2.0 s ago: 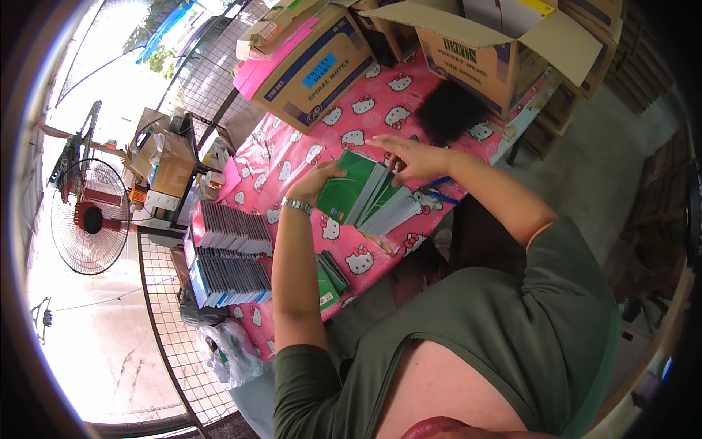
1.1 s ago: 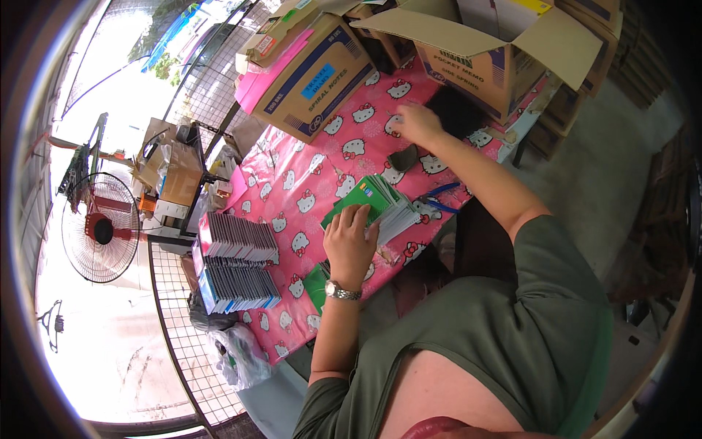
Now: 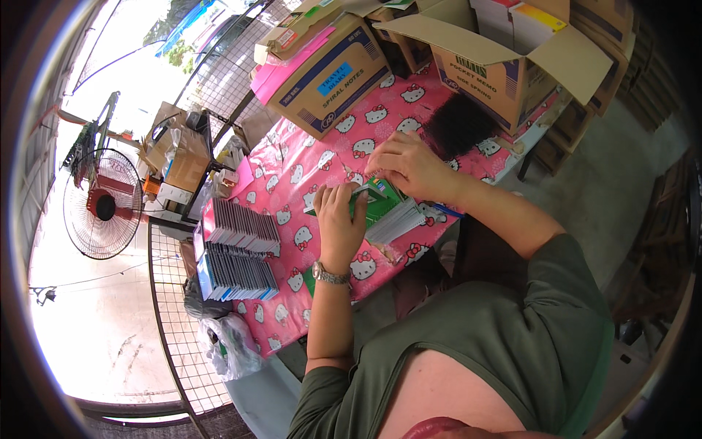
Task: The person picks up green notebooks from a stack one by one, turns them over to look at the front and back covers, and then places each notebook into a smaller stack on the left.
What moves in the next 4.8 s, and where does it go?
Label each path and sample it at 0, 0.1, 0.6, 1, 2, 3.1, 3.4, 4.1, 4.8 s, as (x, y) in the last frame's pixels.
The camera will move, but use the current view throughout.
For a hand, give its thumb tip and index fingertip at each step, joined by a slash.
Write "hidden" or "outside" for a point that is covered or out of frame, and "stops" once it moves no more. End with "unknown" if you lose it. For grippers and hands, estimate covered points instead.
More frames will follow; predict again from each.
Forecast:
green notebook: (351, 202) (349, 202) (356, 200) (357, 200) (363, 203) (365, 202) (364, 203) (338, 193) (337, 188)
dark green rubber pad: hidden hidden hidden hidden (379, 160) (353, 163) (350, 165) (413, 181) (416, 181)
blue-handled pliers: (441, 207) (441, 207) (441, 207) (441, 207) (441, 207) (441, 207) (441, 207) (441, 207) (351, 219)
black spiral coil: (386, 179) (385, 181) (385, 189) (420, 186) (401, 180) (365, 179) (360, 185) (339, 172) (343, 167)
left hand: (363, 195)/(357, 188) (363, 195)/(357, 187) (368, 200)/(360, 185) (367, 199)/(362, 191) (373, 192)/(354, 187) (355, 192)/(340, 188) (356, 195)/(340, 190) (328, 198)/(327, 199) (336, 195)/(332, 192)
right hand: (383, 177)/(372, 176) (384, 182)/(374, 180) (372, 186)/(360, 170) (396, 155)/(408, 143) (379, 159)/(357, 166) (360, 163)/(349, 165) (357, 171)/(346, 174) (419, 191)/(419, 169) (367, 222)/(353, 191)

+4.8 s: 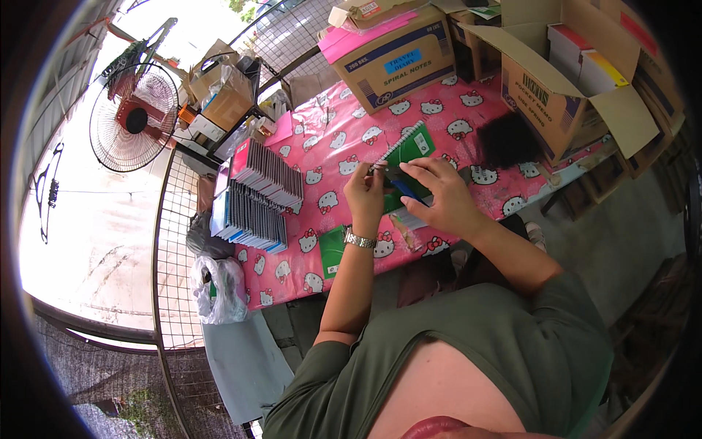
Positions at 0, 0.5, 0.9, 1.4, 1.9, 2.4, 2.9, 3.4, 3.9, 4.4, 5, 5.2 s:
green notebook: (404, 153) (379, 161) (331, 255) (340, 238) stops
green notebook: (413, 185) (413, 185) (413, 185) (413, 185) (406, 179) (396, 174) (397, 170) (405, 175) (397, 177) (406, 176) (414, 177) (411, 178)
dark green rubber pad: (463, 176) (463, 176) (463, 176) (463, 176) (463, 176) (463, 176) (463, 176) (463, 176) (443, 133) (437, 143) (420, 140) (411, 140)
blue-handled pliers: (404, 188) (398, 198) (475, 206) (488, 204) stops
black spiral coil: (397, 143) (380, 158) (343, 252) hidden hidden hidden hidden hidden hidden hidden hidden hidden
black spiral coil: hidden hidden hidden hidden hidden (438, 161) (429, 163) (446, 176) (444, 177) (444, 173) (431, 165) (423, 167)
left hand: (383, 167)/(379, 163) (359, 188)/(353, 179) (324, 268)/(316, 269) (375, 214)/(369, 199) (400, 174)/(402, 163) (409, 171)/(404, 162) (413, 171)/(408, 158) (414, 173)/(411, 162) (405, 176)/(392, 165) (415, 175)/(402, 160) (404, 171)/(389, 157) (395, 172)/(385, 162)
right hand: (410, 199)/(407, 165) (410, 205)/(400, 186) (479, 214)/(478, 197) (472, 152)/(476, 150) (471, 128)/(461, 115) (436, 162)/(427, 156) (435, 168)/(425, 156) (441, 153)/(436, 139) (441, 147)/(436, 142) (435, 152)/(417, 149) (417, 145)/(405, 147) (408, 142)/(399, 151)

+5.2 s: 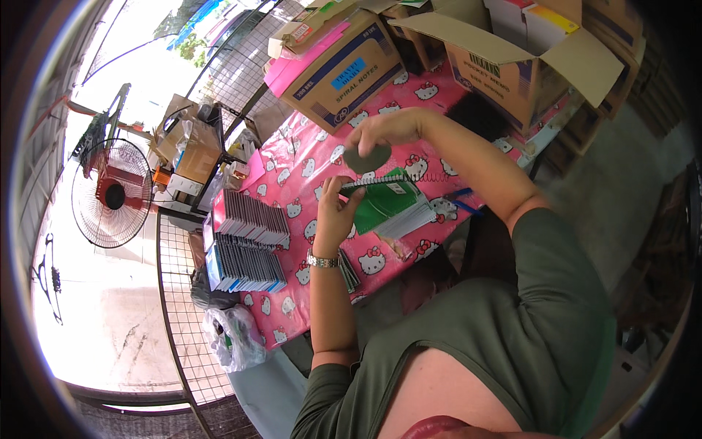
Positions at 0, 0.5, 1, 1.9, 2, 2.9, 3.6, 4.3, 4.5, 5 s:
green notebook: (378, 193) (377, 188) (368, 171) (370, 173) (368, 174) (329, 269) (319, 267) stops
green notebook: (392, 196) (392, 196) (392, 196) (392, 196) (392, 196) (392, 196) (384, 196) (373, 189) stops
dark green rubber pad: (366, 157) (364, 164) (421, 171) (430, 167) (430, 167) (430, 167) (430, 167) hidden hidden hidden
blue-handled pliers: (457, 200) (457, 200) (457, 200) (365, 209) (364, 211) (463, 200) stops
black spiral coil: (388, 179) (373, 179) (358, 162) (363, 165) (361, 166) (340, 266) hidden hidden hidden hidden
left hand: (363, 190)/(351, 183) (363, 187)/(350, 181) (347, 180)/(345, 183) (350, 194)/(346, 187) (347, 198)/(344, 190) (351, 264)/(329, 249) (398, 220)/(397, 203) (378, 184)/(371, 178) (380, 181)/(372, 175) (384, 185)/(378, 170)
right hand: (364, 160)/(360, 169) (358, 163)/(350, 171) (409, 162)/(420, 147) (375, 217)/(363, 188) (374, 219)/(362, 191) (460, 138)/(461, 124) (457, 97)/(455, 90) (400, 169)/(388, 164) (403, 175)/(389, 169) (394, 170)/(381, 150)

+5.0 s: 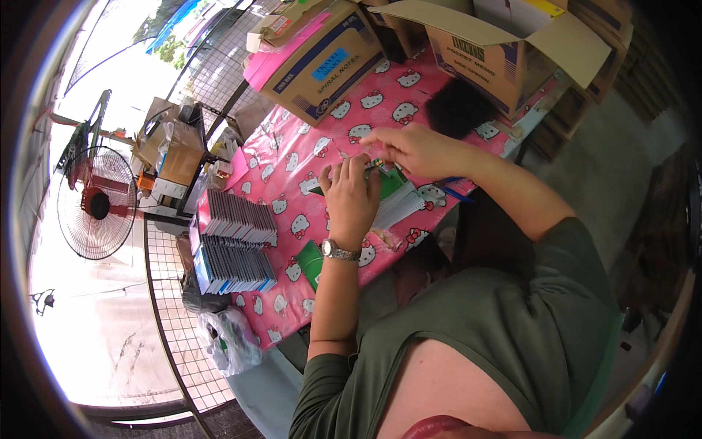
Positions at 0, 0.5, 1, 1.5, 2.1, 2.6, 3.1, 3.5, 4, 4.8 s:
green notebook: (360, 178) (357, 178) (355, 181) (349, 214) (308, 215) (337, 188) (356, 183) (354, 181) (359, 177) (345, 161)
dark green rubber pad: hidden (409, 158) hidden hidden (354, 190) (397, 153) (373, 142) (364, 143) (350, 154) (480, 151)
black spiral coil: (386, 162) (419, 173) (414, 156) (385, 218) (363, 251) (375, 191) (400, 164) (380, 165) (354, 170) (331, 153)
left hand: (370, 172)/(364, 157) (372, 170)/(370, 164) (364, 176)/(351, 169) (350, 221)/(335, 210) (315, 240)/(296, 237) (348, 201)/(331, 192) (365, 183)/(348, 175) (353, 185)/(339, 178) (347, 183)/(335, 177) (322, 180)/(320, 179)
right hand: (381, 156)/(367, 137) (410, 167)/(417, 147) (397, 159)/(395, 161) (361, 172)/(349, 160) (376, 197)/(363, 198) (390, 150)/(387, 139) (368, 151)/(365, 164) (360, 159)/(363, 161) (339, 163)/(344, 167) (472, 159)/(482, 140)

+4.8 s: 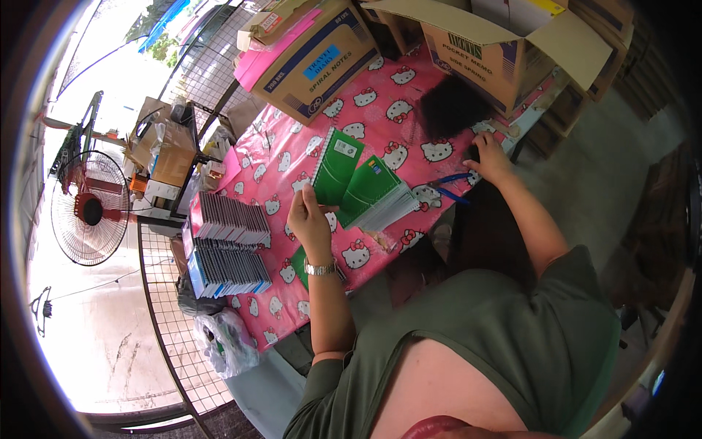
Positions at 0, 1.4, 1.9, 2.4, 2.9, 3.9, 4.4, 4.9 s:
green notebook: (337, 168) (275, 216) (302, 267) (303, 273) stops
dark green rubber pad: (475, 153) (481, 151) (481, 151) (481, 151) (481, 151) (481, 151) (389, 139) (368, 161)
blue-handled pliers: (449, 187) (389, 157) (437, 188) stops
black spiral coil: (322, 158) (280, 211) (313, 262) hidden hidden hidden hidden hidden
black spiral coil: hidden hidden hidden hidden (383, 161) (402, 184) (393, 178) (386, 176)
left hand: (314, 186)/(313, 185) (266, 234)/(259, 226) (298, 289)/(291, 286) (332, 234)/(320, 224) (346, 183)/(345, 172) (359, 185)/(353, 175) (363, 186)/(349, 176) (365, 188)/(348, 176)
right hand: (467, 160)/(478, 141) (391, 166)/(383, 142) (406, 127)/(411, 119) (423, 102)/(422, 98) (382, 167)/(370, 154) (410, 129)/(413, 131) (392, 148)/(361, 146) (382, 172)/(367, 161)

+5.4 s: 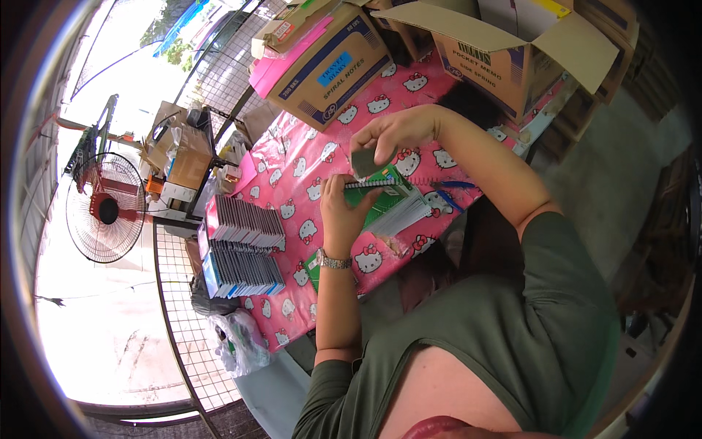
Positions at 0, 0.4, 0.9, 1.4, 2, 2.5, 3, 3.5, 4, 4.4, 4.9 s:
green notebook: (369, 192) (374, 186) (357, 169) (354, 174) (340, 180) (322, 271) (320, 272) (312, 272) stops
green notebook: (387, 198) (387, 198) (387, 198) (387, 198) (387, 198) (387, 198) (387, 198) (377, 190) (363, 187) (365, 180) (368, 185)
dark green rubber pad: (369, 161) (352, 163) (483, 154) stops
blue-handled pliers: (449, 192) (449, 192) (449, 192) (421, 162) (357, 212) (442, 192) stops
black spiral coil: (396, 182) (373, 179) (350, 158) (347, 163) (344, 174) (334, 265) (333, 266) hidden hidden hidden hidden
black spiral coil: hidden hidden hidden hidden hidden hidden hidden hidden (388, 163) (390, 165) (407, 181)
left hand: (373, 188)/(354, 178) (358, 189)/(347, 183) (335, 185)/(336, 182) (338, 190)/(335, 184) (328, 211)/(323, 196) (314, 253)/(312, 244) (329, 265)/(315, 248) (389, 213)/(387, 197) (366, 182)/(358, 177) (372, 176)/(364, 167) (380, 187)/(376, 176)
right hand: (374, 164)/(353, 168) (363, 166)/(349, 168) (478, 164)/(488, 141) (420, 179)/(420, 147) (376, 218)/(359, 198) (419, 166)/(419, 147) (419, 123)/(420, 111) (400, 141)/(389, 132) (395, 165)/(382, 159) (397, 167)/(380, 158) (408, 143)/(408, 134)

